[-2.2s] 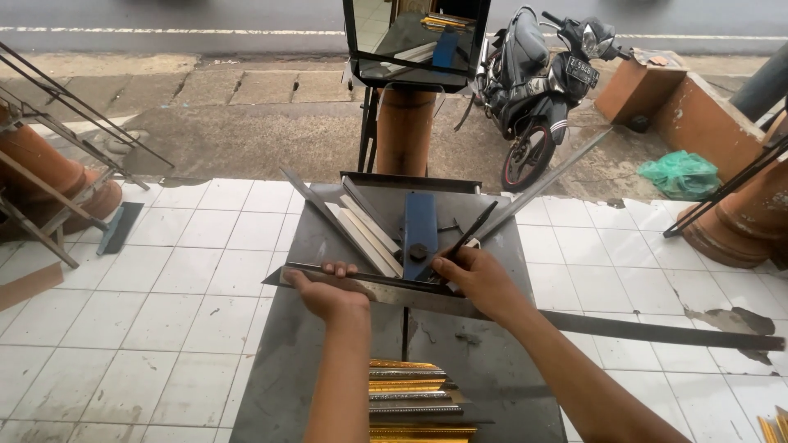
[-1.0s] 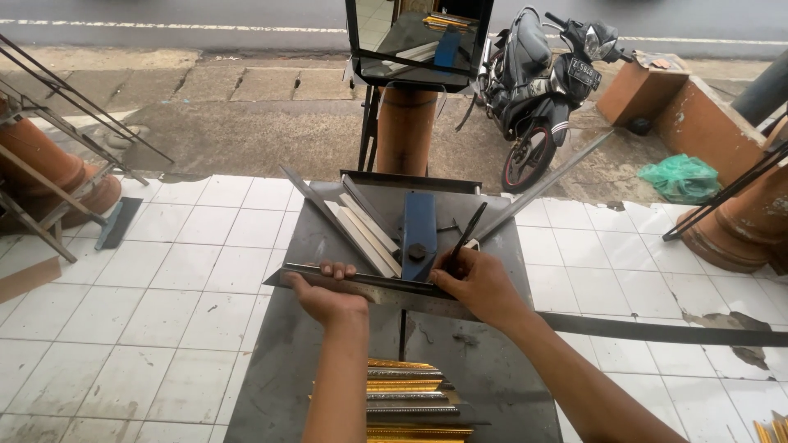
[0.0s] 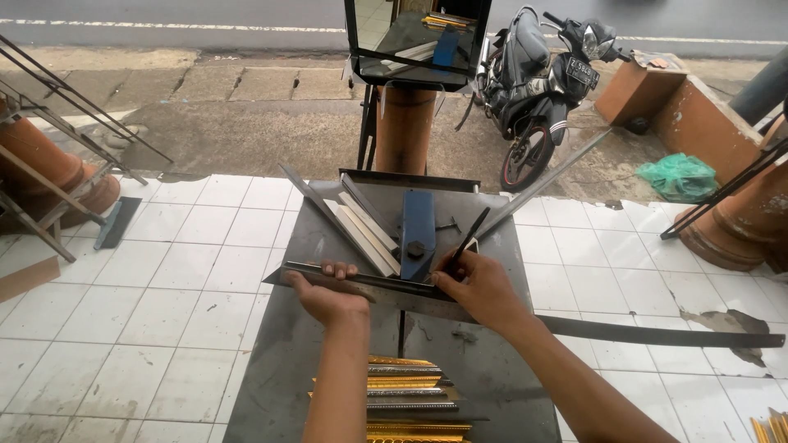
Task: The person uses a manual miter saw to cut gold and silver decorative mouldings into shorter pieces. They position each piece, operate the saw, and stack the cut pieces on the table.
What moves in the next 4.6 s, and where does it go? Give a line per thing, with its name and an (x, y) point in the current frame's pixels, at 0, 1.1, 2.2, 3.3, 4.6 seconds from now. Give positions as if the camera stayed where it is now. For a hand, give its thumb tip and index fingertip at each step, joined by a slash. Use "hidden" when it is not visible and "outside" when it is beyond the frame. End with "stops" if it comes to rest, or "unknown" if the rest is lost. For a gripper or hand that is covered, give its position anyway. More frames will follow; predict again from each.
silver decorative moulding piece: (363, 278) (362, 281) (333, 337) outside (337, 440)
long steel ruler: (532, 322) (529, 328) (469, 358) outside outside
black pen: (463, 242) (462, 244) (488, 369) outside (497, 405)
left hand: (290, 278)/(312, 273) (288, 280)/(311, 274) (261, 339)/(295, 327) (265, 422)/outside (271, 375)/(292, 386)
right hand: (432, 277)/(435, 272) (429, 279)/(433, 275) (478, 357)/(488, 357) outside (508, 412)/(512, 397)

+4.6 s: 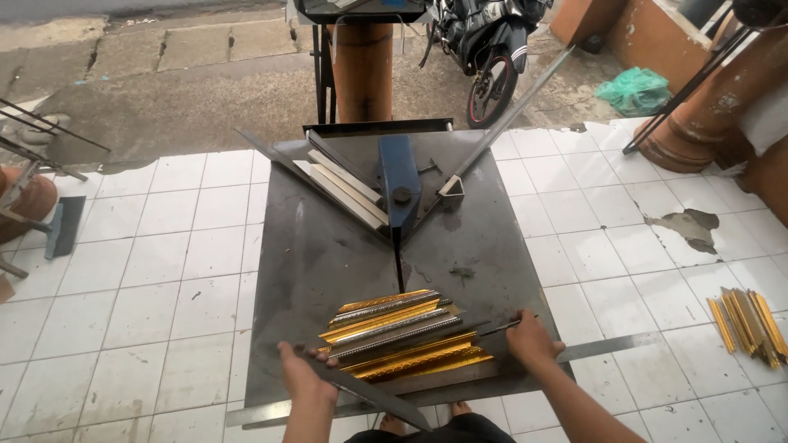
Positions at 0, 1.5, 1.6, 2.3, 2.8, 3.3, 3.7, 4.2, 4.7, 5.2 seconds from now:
silver decorative moulding piece: (359, 388) (463, 225) (460, 229) (424, 251) (420, 244) (420, 244) (420, 244) (420, 244) (420, 244) (431, 231)
long steel ruler: (456, 389) (594, 290) stops
metal fence stop block: (452, 191) (452, 191) (452, 191) (452, 191) (445, 194) (448, 199) (453, 194) (450, 187) (463, 167) (465, 170)
left hand: (281, 343)/(304, 348) (444, 295)/(438, 280) (433, 297)/(429, 283) (346, 273)/(326, 262) (346, 263)/(321, 256) (352, 257)/(327, 238) stops
right hand: (514, 331)/(514, 318) (466, 217)/(456, 226) (464, 223)/(453, 228) (431, 247)/(433, 253) (431, 192)/(446, 195) (435, 184)/(441, 188) (440, 187)/(456, 185) (434, 188)/(443, 177) (451, 174)/(460, 161) (450, 229)/(440, 219)

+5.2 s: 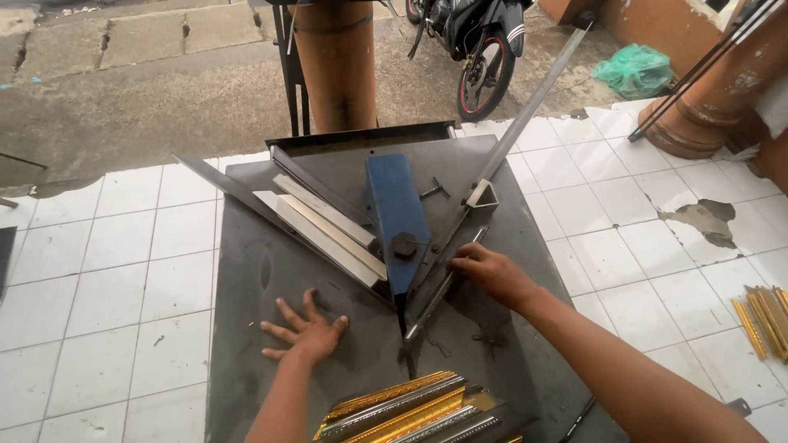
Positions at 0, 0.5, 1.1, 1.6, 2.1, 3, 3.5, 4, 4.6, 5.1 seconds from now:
silver decorative moulding piece: (445, 285) (440, 286) (445, 274) (440, 284) (439, 283) (431, 231) (441, 270) (455, 289) (454, 287) (444, 287)
left hand: (346, 317)/(306, 293) (343, 315)/(307, 292) (342, 315)/(306, 292) (342, 316)/(306, 291) (344, 316)/(307, 292) (339, 270)/(306, 250) (346, 307)/(309, 284) (346, 315)/(310, 291) stops
right hand: (465, 273)/(453, 262) (455, 264)/(446, 252) (445, 301)/(447, 263) (441, 311)/(443, 271) (442, 308)/(444, 268) (448, 269)/(427, 241) (457, 306)/(434, 276) (452, 305)/(442, 292) (454, 292)/(442, 290) (448, 292)/(438, 281)

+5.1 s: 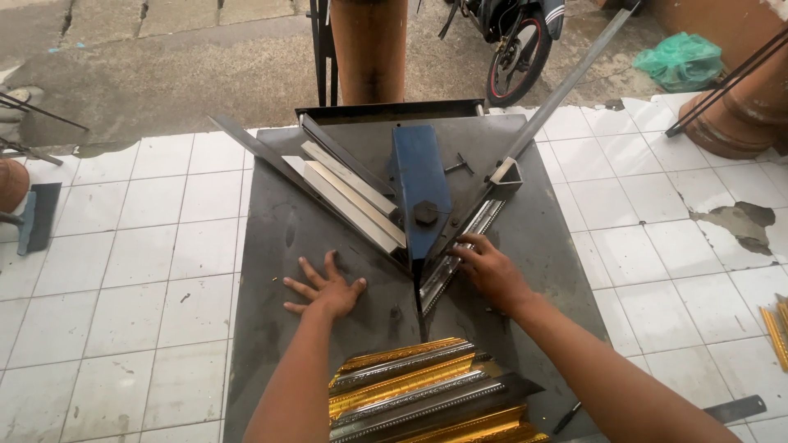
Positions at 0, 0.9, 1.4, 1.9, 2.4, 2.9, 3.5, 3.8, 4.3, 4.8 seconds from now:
silver decorative moulding piece: (459, 257) (456, 253) (453, 254) (454, 256) (457, 253) (455, 256) (452, 215) (457, 240) (464, 258) (471, 260)
left hand: (362, 278)/(328, 253) (361, 279)/(328, 254) (362, 279)/(329, 254) (361, 280)/(328, 255) (361, 281)/(329, 254) (361, 280)/(329, 255) (360, 241)/(329, 220) (361, 267)/(328, 243) (360, 276)/(327, 252) (361, 277)/(327, 251)
right hand: (462, 264)/(454, 253) (469, 276)/(455, 249) (468, 279)/(454, 252) (466, 280)/(456, 252) (462, 279)/(460, 248) (471, 281)/(458, 248) (466, 245)/(452, 217) (470, 271)/(456, 240) (463, 270)/(458, 247) (477, 267)/(471, 262)

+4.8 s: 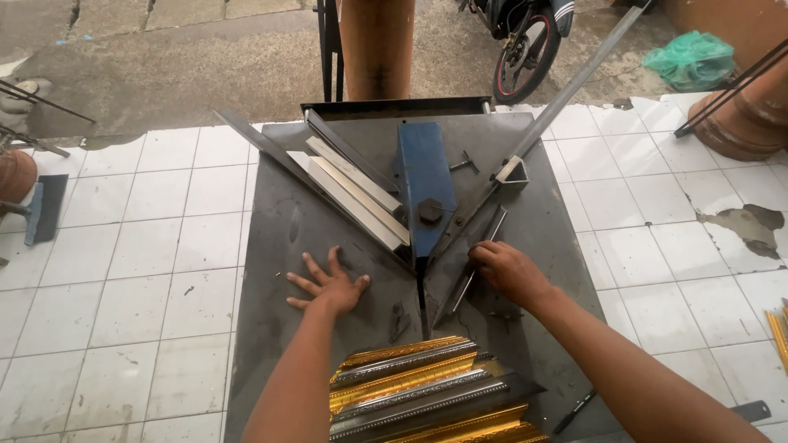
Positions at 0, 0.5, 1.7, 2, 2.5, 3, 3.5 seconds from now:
silver decorative moulding piece: (477, 261) (462, 257) (463, 250) (462, 250) (460, 233) (457, 218) (461, 246)
miter saw sliding table: (421, 271) (421, 271) (421, 271) (421, 271) (421, 253) (417, 235) (420, 269)
left hand: (365, 275)/(332, 249) (365, 276)/(332, 250) (365, 273)/(333, 249) (366, 274)/(332, 249) (366, 257)/(333, 233) (364, 242)/(333, 219) (366, 274)/(333, 249)
right hand: (482, 268)/(477, 262) (466, 269)/(462, 250) (465, 272)/(469, 237) (465, 276)/(466, 248) (463, 262)/(450, 245) (457, 249)/(447, 231) (464, 266)/(456, 249)

